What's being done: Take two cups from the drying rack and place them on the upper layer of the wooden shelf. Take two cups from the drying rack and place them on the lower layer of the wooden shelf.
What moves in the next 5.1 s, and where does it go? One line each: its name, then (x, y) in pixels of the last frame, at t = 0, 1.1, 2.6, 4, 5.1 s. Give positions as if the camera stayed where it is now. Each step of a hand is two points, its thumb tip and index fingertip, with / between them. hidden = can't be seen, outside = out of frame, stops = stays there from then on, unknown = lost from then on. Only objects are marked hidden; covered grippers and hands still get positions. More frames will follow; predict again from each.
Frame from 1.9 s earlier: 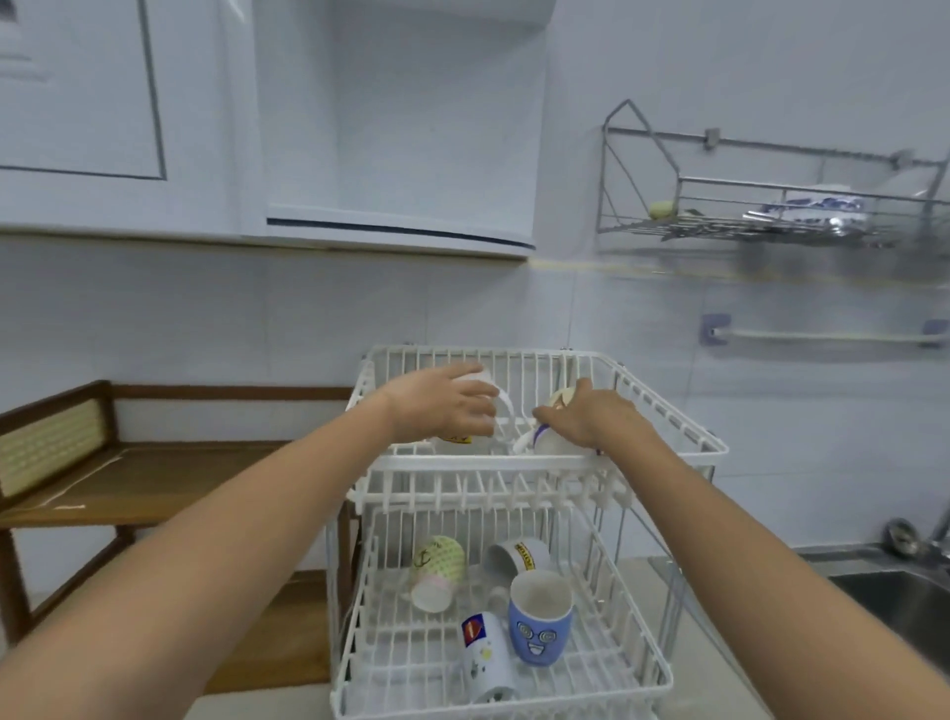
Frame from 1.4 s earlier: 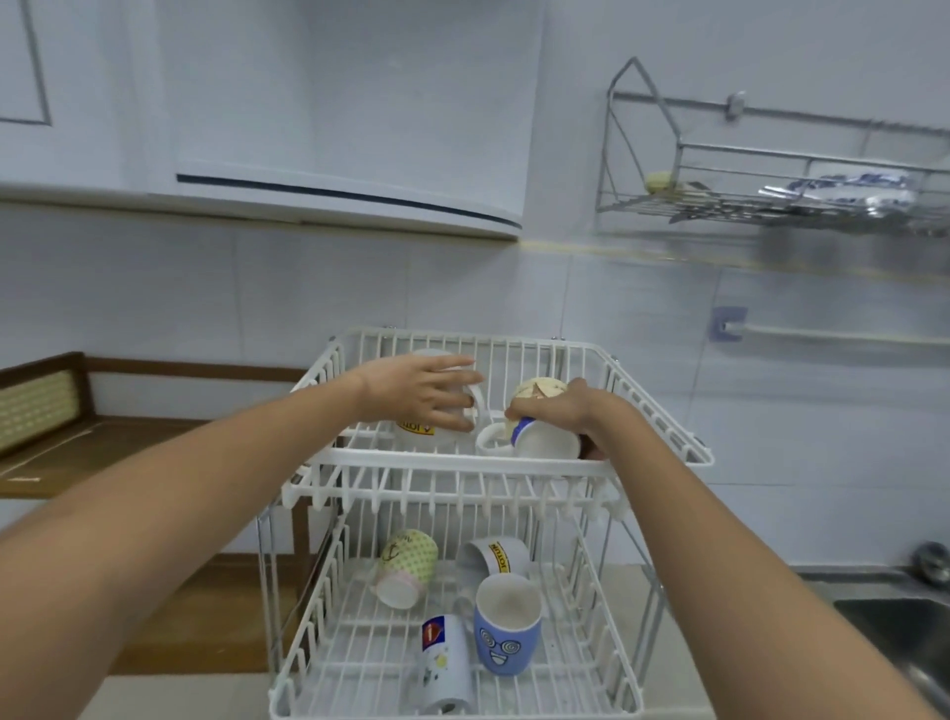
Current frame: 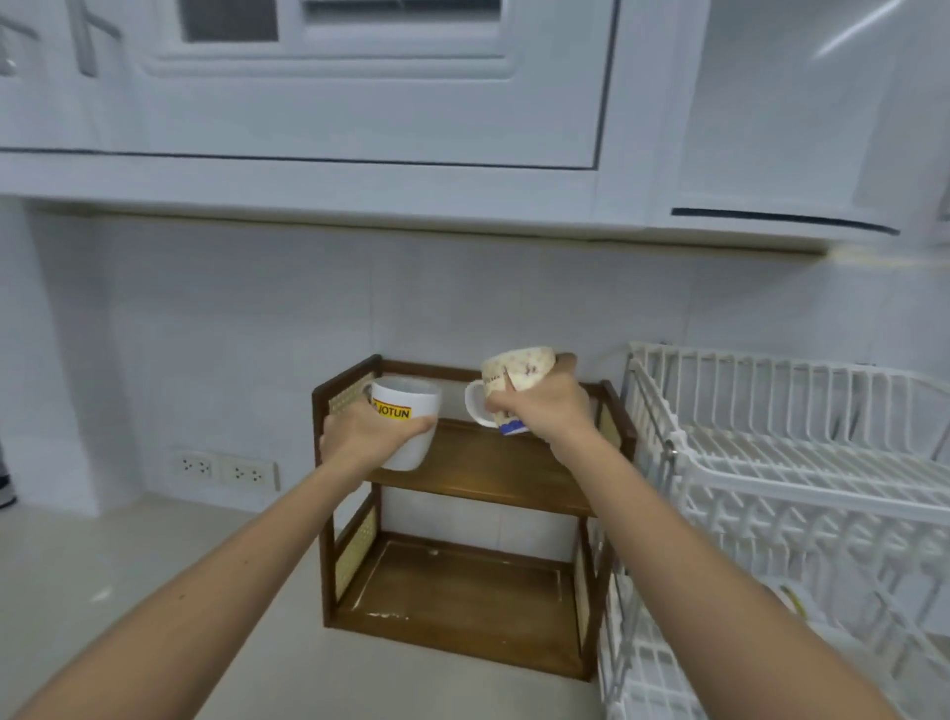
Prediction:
cream Eiffel Tower mug: (515, 387) (486, 426) stops
small white mug with red and blue logo: (770, 710) (770, 710) (770, 710) outside (392, 577)
blue cartoon face mug: (840, 683) (840, 683) (834, 682) outside (480, 591)
left hand: (437, 413)/(395, 409) (431, 409)/(375, 394) (751, 715)/(741, 673) outside/(691, 675) (413, 575)/(388, 541)
right hand: (485, 396)/(539, 371) (454, 441)/(503, 412) (839, 707)/(865, 670) outside/(778, 667) (458, 608)/(473, 550)

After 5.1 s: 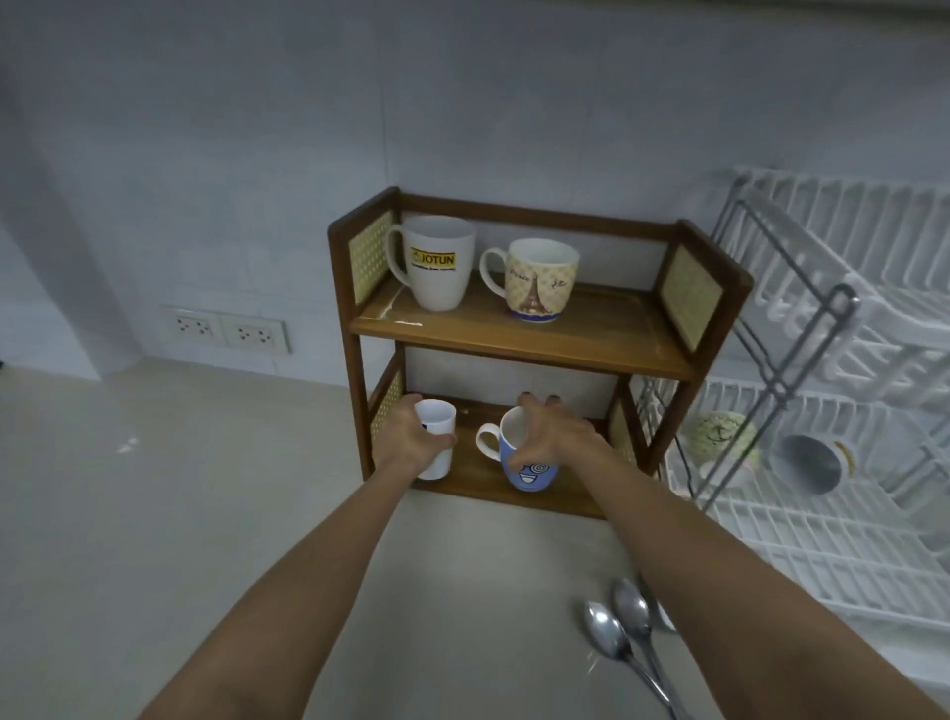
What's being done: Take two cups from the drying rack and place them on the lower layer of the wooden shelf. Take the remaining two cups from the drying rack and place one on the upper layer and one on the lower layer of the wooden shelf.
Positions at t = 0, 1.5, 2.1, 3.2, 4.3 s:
blue cartoon face mug: (527, 450) (508, 430) stops
green patterned mug: (724, 445) (724, 445) (724, 445) (740, 446) (718, 597)
white Jotun cup without handle: (812, 462) (812, 462) (812, 462) (794, 454) (789, 551)
left hand: (457, 436)/(424, 403) (523, 512)/(531, 472) (792, 556)/(814, 532) (769, 472)/(708, 415) (711, 653)/(691, 537)
right hand: (508, 467)/(518, 411) (612, 548)/(607, 518) (872, 534)/(861, 516) (815, 489)/(820, 431) (780, 619)/(841, 530)

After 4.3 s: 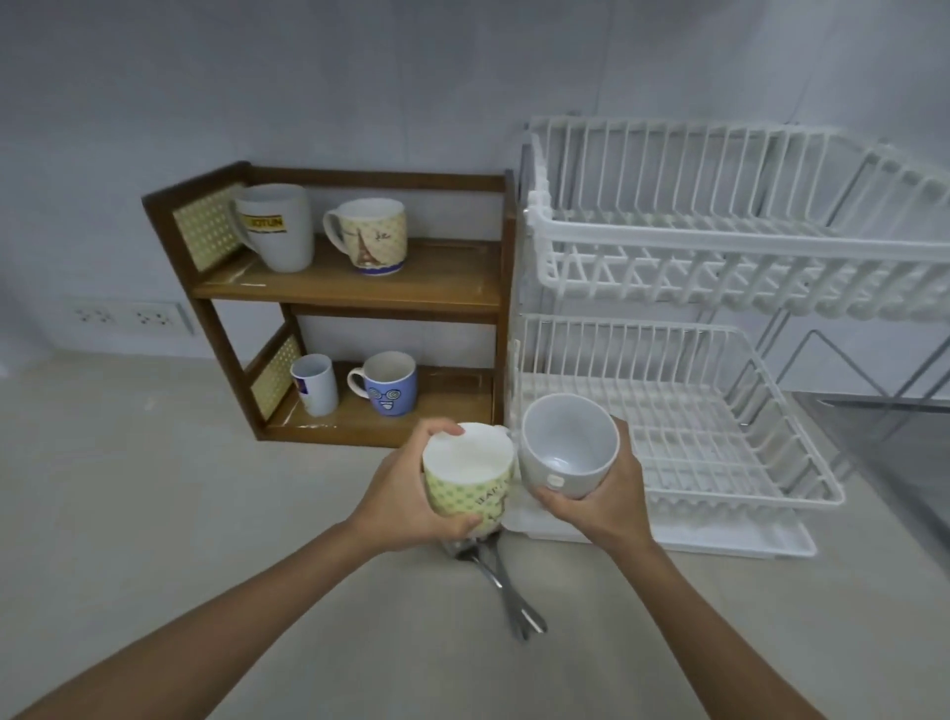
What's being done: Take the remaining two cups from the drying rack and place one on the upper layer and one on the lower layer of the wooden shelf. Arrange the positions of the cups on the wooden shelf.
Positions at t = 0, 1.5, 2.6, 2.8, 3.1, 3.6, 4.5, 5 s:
green patterned mug: (469, 477) (414, 392) (459, 390) (457, 389) (446, 387) stops
white Jotun cup without handle: (568, 445) (478, 240) (489, 237) (489, 237) (489, 237) (489, 237) (476, 254) (464, 243)
left hand: (466, 522)/(452, 433) (433, 419)/(405, 363) (471, 416)/(447, 367) (470, 415)/(444, 368) (440, 413)/(435, 365) (282, 195)/(295, 174) (324, 220)/(323, 166) (369, 243)/(364, 197)
right hand: (524, 490)/(573, 414) (414, 243)/(469, 221) (390, 518)/(444, 463) (391, 518)/(445, 462) (392, 516)/(444, 461) (335, 240)/(351, 251) (381, 204)/(429, 186) (415, 226)/(414, 190)

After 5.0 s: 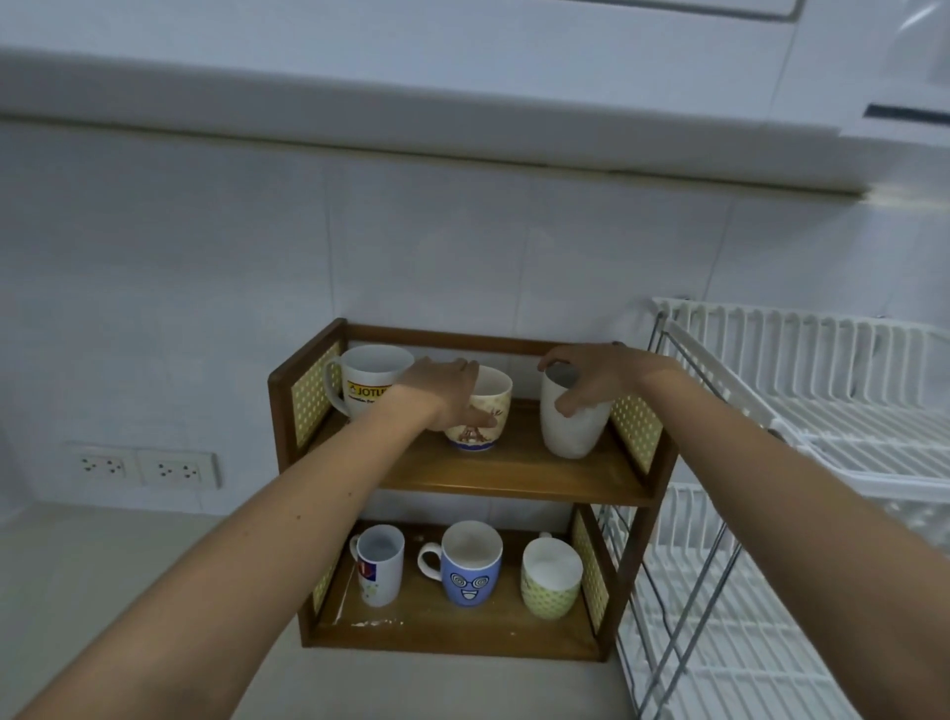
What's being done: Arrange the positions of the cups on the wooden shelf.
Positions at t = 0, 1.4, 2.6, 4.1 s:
left hand: (494, 418)/(477, 364) (409, 401)/(410, 348) (395, 563)/(385, 513) (466, 579)/(455, 511)
right hand: (554, 407)/(539, 363) (468, 382)/(483, 347) (456, 586)/(463, 518) (547, 604)/(518, 535)

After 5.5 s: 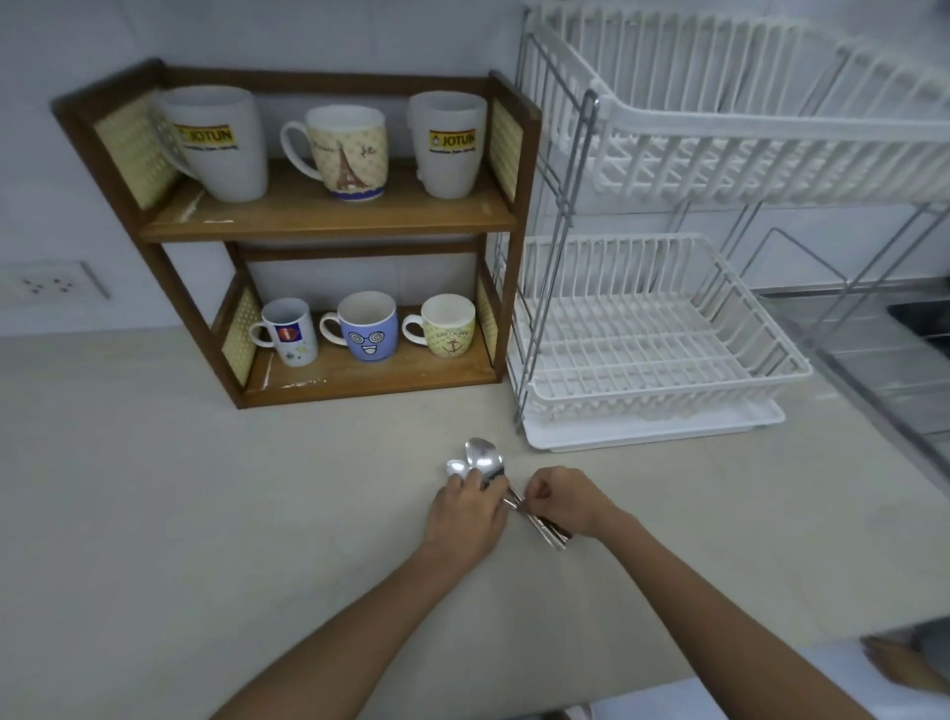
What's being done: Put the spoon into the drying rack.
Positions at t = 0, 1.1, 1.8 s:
metal spoon: (508, 500) (586, 342) (556, 367)
metal spoon: (512, 491) (622, 333) (577, 355)
left hand: (502, 498)/(500, 476) (603, 338)/(609, 336) (572, 356)/(572, 363)
right hand: (525, 505)/(530, 506) (632, 341)/(635, 347) (592, 358)/(595, 361)

